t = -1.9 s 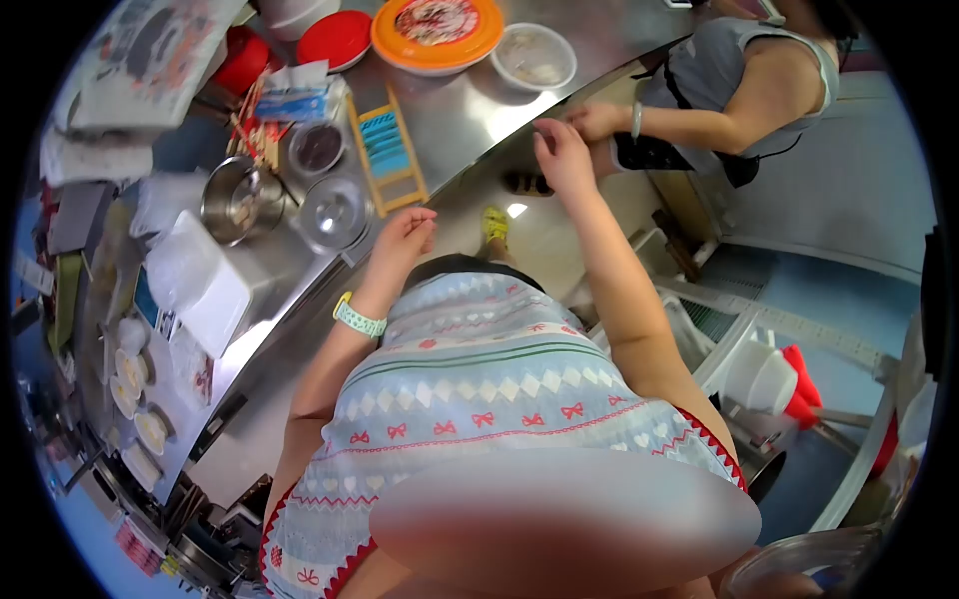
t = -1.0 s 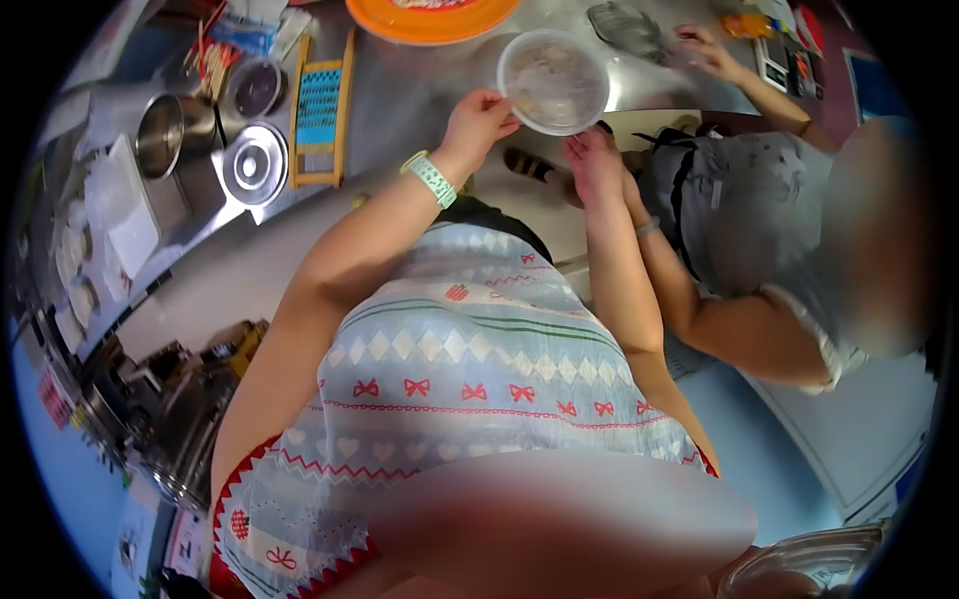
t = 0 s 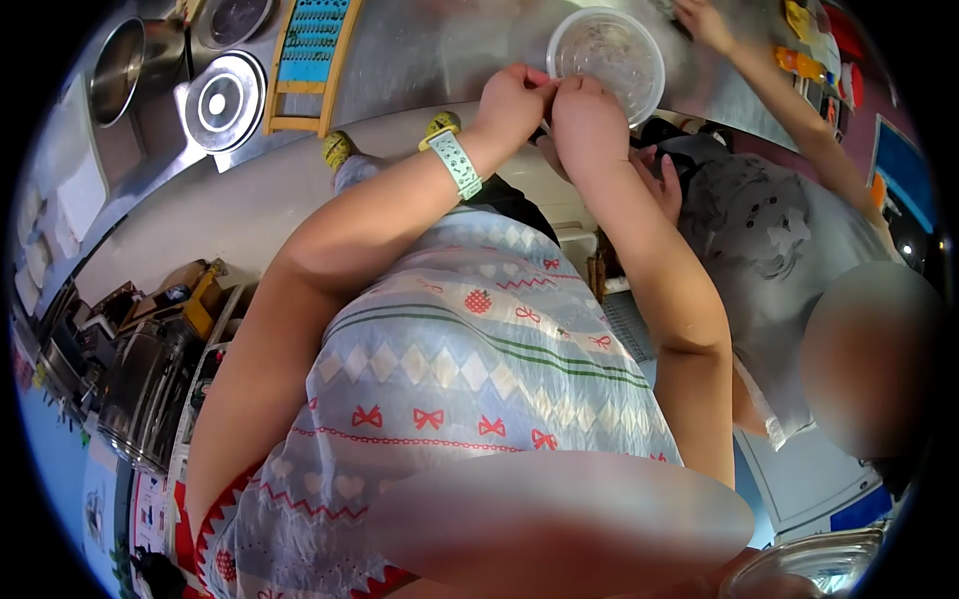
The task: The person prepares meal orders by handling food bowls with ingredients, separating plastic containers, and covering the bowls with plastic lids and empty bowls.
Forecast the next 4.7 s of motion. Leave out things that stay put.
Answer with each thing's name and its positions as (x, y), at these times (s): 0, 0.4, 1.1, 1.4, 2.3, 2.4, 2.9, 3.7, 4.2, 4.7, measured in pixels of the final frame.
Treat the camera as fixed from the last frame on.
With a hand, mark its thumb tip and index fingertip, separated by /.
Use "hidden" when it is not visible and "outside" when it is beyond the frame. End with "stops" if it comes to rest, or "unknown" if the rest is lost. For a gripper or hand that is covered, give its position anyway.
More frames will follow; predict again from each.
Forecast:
white bowl of sliced meat and tofu: (605, 67) (603, 64) (607, 51) (605, 49) (630, 59) (628, 58) (656, 59) stops
clear round plastic lid: (605, 66) (595, 63) (601, 38) (627, 46) (769, 125) (773, 131) (797, 155) (810, 278) (597, 117) (468, 59)
left hand: (556, 85)/(547, 89) (551, 78)/(550, 76) (558, 60)/(557, 65) (557, 61)/(557, 65) (571, 27)/(571, 32) (569, 26)/(570, 33) (587, 41)/(585, 25) (490, 70)/(504, 74) (410, 86)/(422, 83) (348, 106)/(359, 102)
right hand: (555, 129)/(575, 91) (558, 104)/(570, 88) (594, 68)/(616, 67) (645, 97)/(655, 97) (760, 174)/(756, 171) (758, 174)/(754, 172) (731, 171)/(725, 166) (671, 119)/(660, 121) (620, 125)/(596, 125) (637, 102)/(630, 100)

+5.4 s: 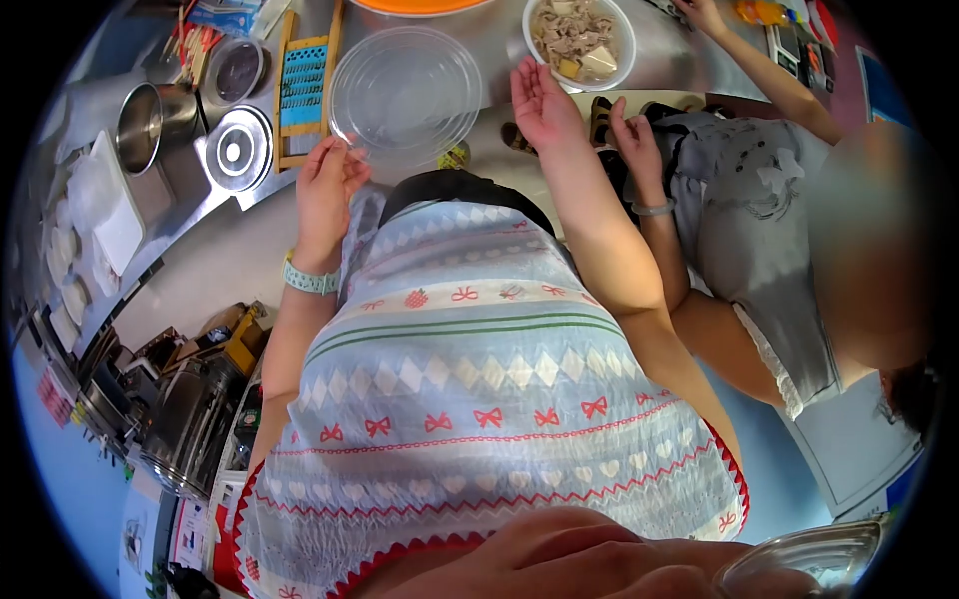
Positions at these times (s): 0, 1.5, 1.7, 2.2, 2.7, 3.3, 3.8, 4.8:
clear round plastic lid: (405, 96) (421, 95) (454, 89) (463, 89) (448, 93) (455, 87) (477, 80) (475, 58)
left hand: (338, 145)/(350, 137) (354, 139)/(365, 133) (385, 121)/(396, 117) (398, 121)/(408, 117) (384, 130)/(394, 124) (385, 124)/(394, 121) (426, 113)/(433, 113) (448, 102)/(448, 97)
right hand: (545, 65)/(532, 62) (555, 109)/(547, 107) (567, 128)/(551, 123) (648, 72)/(648, 69) (651, 61)/(642, 58) (546, 164)/(538, 163) (577, 161)/(568, 156) (573, 152)/(564, 142)

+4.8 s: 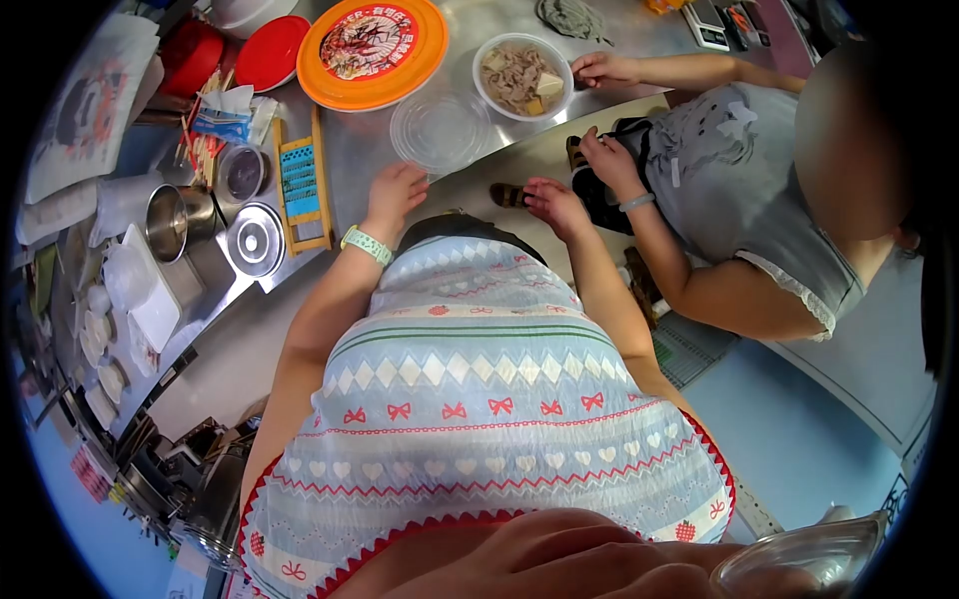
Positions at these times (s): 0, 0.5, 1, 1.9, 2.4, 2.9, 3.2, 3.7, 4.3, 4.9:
left hand: (415, 169)/(417, 165) (413, 176)/(412, 169) (412, 176)/(414, 174) (422, 194)/(420, 171) (270, 353)/(269, 335) (216, 417)/(206, 391) (224, 412)/(217, 378) (253, 371)/(236, 340) (143, 564)/(145, 591) (182, 486)/(173, 483)
right hand: (539, 186)/(531, 180) (537, 189)/(530, 184) (542, 182)/(534, 179) (528, 180)/(515, 177) (257, 311)/(258, 312) (196, 389)/(195, 391) (203, 406)/(186, 371) (247, 374)/(244, 366) (290, 331)/(287, 329) (178, 358)/(178, 348)

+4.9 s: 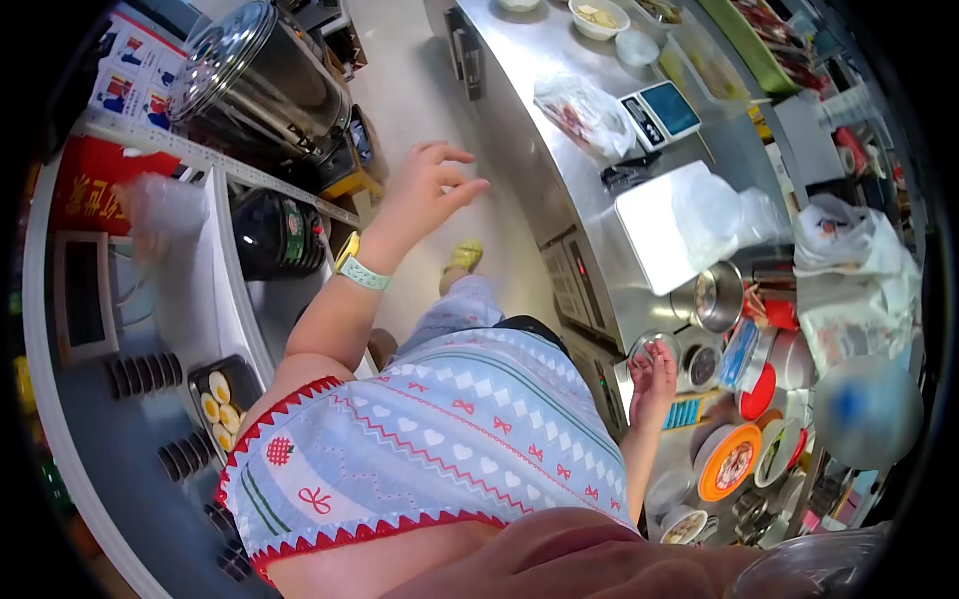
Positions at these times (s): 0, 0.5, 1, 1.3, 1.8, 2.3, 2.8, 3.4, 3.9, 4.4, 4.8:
clear round plastic lid: (668, 491) (668, 491) (668, 491) (668, 491) (660, 498) (676, 516) (666, 480) (673, 462) stops
left hand: (462, 188)/(470, 163) (498, 45)/(504, 34) (571, 200)/(584, 205) (597, 336)/(603, 340) (658, 479)/(672, 483) (704, 511)/(717, 510) (692, 480)/(700, 485) (691, 501)/(696, 499) (703, 502)/(701, 500) (699, 505)/(697, 503) (695, 511)/(693, 506)
right hand: (661, 358)/(659, 342) (600, 195)/(603, 187) (604, 355)/(612, 353) (579, 455)/(587, 457) (643, 521)/(652, 525) (678, 549)/(680, 544) (675, 531)/(682, 527) (682, 544)/(680, 538) (689, 534)/(690, 531) (687, 535)/(687, 530) (681, 539)/(681, 533)

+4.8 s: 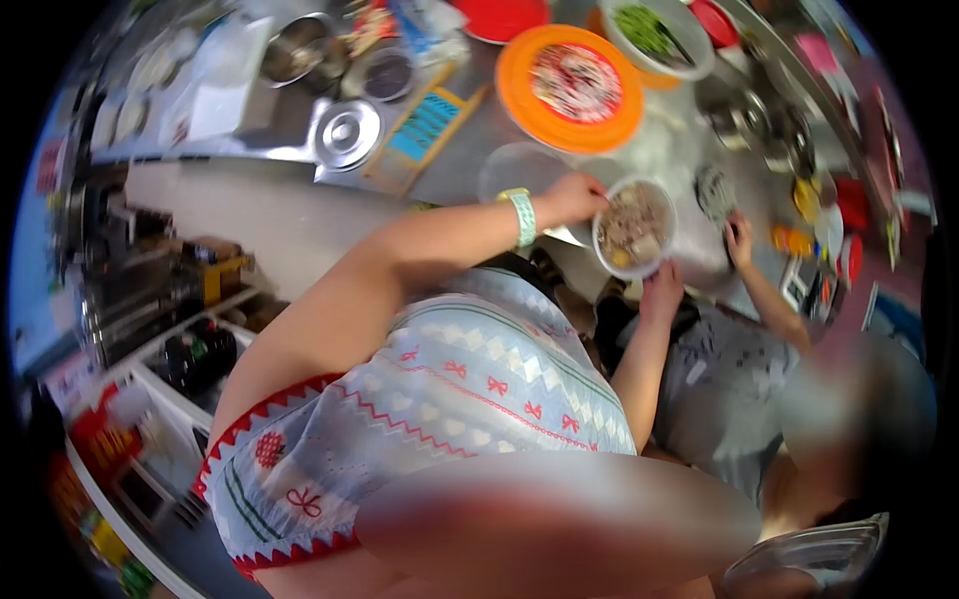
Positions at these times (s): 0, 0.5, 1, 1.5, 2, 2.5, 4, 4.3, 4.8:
white bowl of sliced meat and tofu: (634, 228) (428, 202) (175, 193) (131, 156) (141, 123) (143, 120) (147, 122) (146, 122) (154, 121)
left hand: (605, 207)/(604, 204) (359, 203)/(369, 198) (153, 218)/(158, 212) (121, 179)/(124, 176) (131, 134)/(133, 133) (134, 129)/(137, 128) (136, 125)/(140, 122) (137, 124)/(141, 121) (138, 117)/(142, 120)
right hand: (664, 259)/(662, 251) (503, 219)/(503, 211) (201, 168)/(205, 168) (145, 135)/(148, 137) (154, 111)/(156, 112) (154, 113)/(160, 111) (164, 114)/(169, 112) (160, 114)/(166, 113) (178, 112)/(187, 109)

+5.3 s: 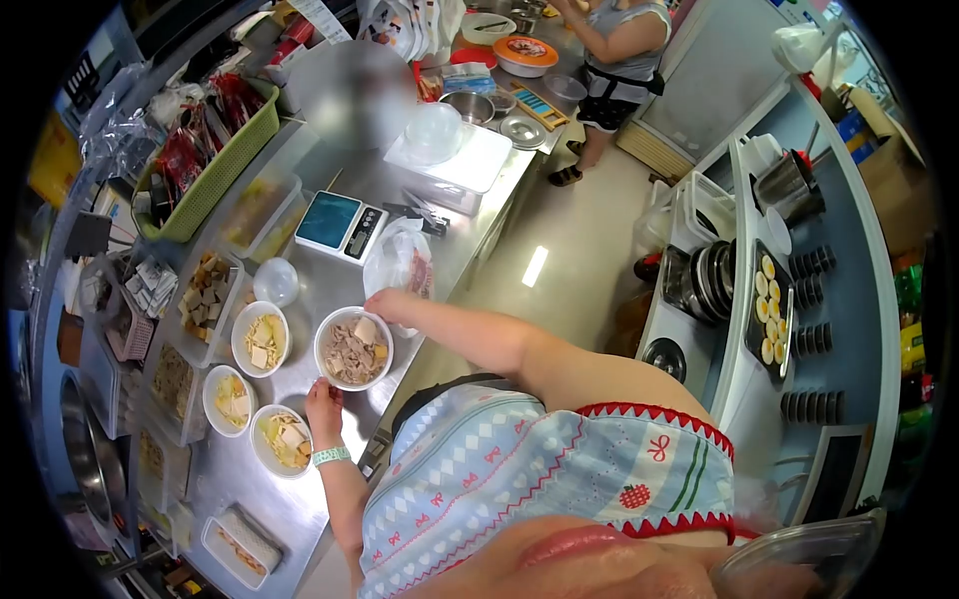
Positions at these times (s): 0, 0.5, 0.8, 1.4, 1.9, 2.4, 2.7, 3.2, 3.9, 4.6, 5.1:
left hand: (322, 378)/(327, 378) (322, 379)/(326, 382) (321, 379)/(325, 384) (321, 380)/(324, 383) (320, 380)/(324, 385) (331, 389)/(329, 385) (319, 382)/(326, 377) (321, 383)/(317, 376) (769, 167)/(761, 144) (757, 129)/(757, 123) (774, 121)/(775, 129)
right hand: (363, 309)/(362, 313) (363, 309)/(361, 314) (364, 312)/(367, 318) (365, 314)/(366, 315) (366, 316)/(364, 311) (364, 315)/(364, 310) (359, 311)/(360, 311) (411, 302)/(413, 307) (686, 237)/(678, 238) (761, 148)/(765, 155) (771, 135)/(784, 146)

